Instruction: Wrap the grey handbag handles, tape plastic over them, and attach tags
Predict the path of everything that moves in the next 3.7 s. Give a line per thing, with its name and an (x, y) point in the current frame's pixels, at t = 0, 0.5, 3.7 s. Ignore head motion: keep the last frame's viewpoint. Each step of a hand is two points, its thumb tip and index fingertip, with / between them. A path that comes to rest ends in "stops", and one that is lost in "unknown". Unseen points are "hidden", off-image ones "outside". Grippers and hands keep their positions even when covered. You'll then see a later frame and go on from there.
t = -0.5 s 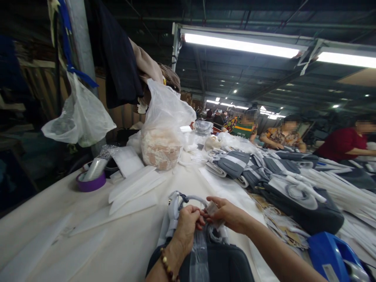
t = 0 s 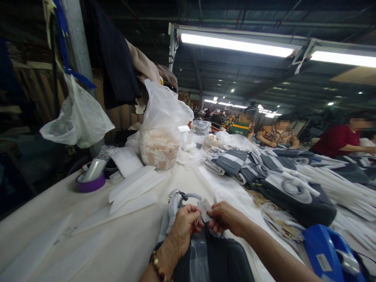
grey handbag with taped plastic band: (200, 255) (200, 258) (211, 278)
left hand: (203, 212)/(200, 213) (213, 226)/(212, 218) (138, 239)/(132, 200)
right hand: (209, 216)/(208, 218) (202, 213)/(208, 218) (254, 273)/(256, 243)

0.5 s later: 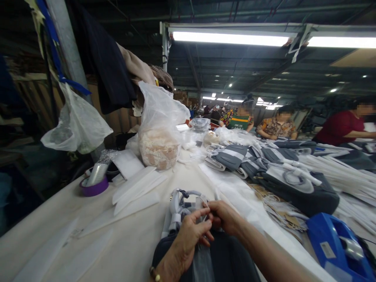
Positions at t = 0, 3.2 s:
grey handbag with taped plastic band: (203, 252) (214, 271)
left hand: (212, 220)/(212, 213) (140, 237)/(132, 200)
right hand: (202, 209)/(208, 213) (255, 263)/(257, 235)

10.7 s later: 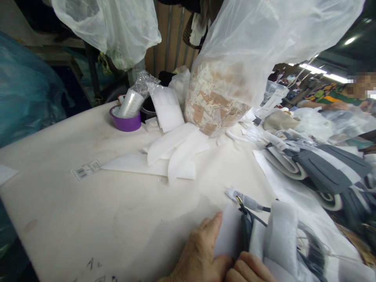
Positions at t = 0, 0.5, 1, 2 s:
grey handbag with taped plastic band: (276, 259) (269, 261) outside outside
white foam strip: (229, 231) (236, 227) hidden hidden
left hand: (221, 261)/(222, 213) (236, 254)/(235, 220) (222, 255)/(224, 275) (210, 278)/outside

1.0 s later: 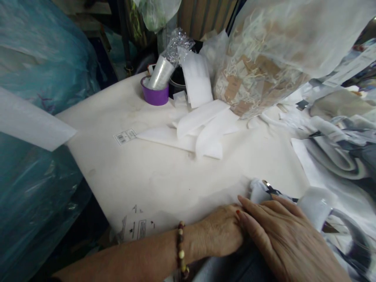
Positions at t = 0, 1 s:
left hand: (245, 230)/(247, 247) (233, 246)/(235, 251)
right hand: (249, 213)/(233, 205) (242, 208)/(240, 229)

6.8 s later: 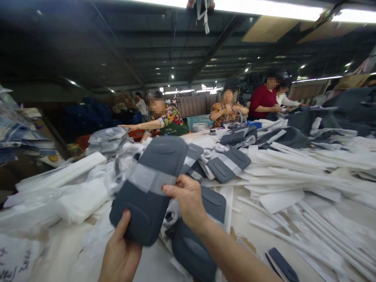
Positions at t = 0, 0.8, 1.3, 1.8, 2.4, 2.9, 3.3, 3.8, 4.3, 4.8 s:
grey taped handbag with oval patches: (200, 233) (200, 233) (192, 228) (217, 157) hidden hidden hidden hidden hidden hidden
left hand: (132, 208)/(127, 199) (172, 234)/(166, 241) (171, 249)/(168, 242) (197, 164)/(190, 161) unknown
right hand: (163, 189)/(167, 188) (222, 197)/(226, 194) (211, 199)/(219, 193) (240, 149)/(251, 148) outside unknown

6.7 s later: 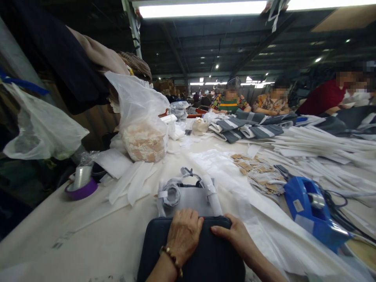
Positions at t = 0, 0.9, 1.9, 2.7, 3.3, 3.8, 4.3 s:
grey handbag with foam-wrapped handles: (193, 239) (200, 238) (199, 238) (196, 241) (186, 238) hidden hidden
left hand: (200, 218)/(200, 221) (200, 217)/(199, 222) (200, 216)/(199, 222) (199, 213)/(199, 220) (194, 185)/(197, 184) unknown
right hand: (214, 226)/(220, 225) (212, 192)/(210, 189) (204, 188)/(204, 175) (216, 196)/(211, 183) (207, 240)/(203, 222) unknown

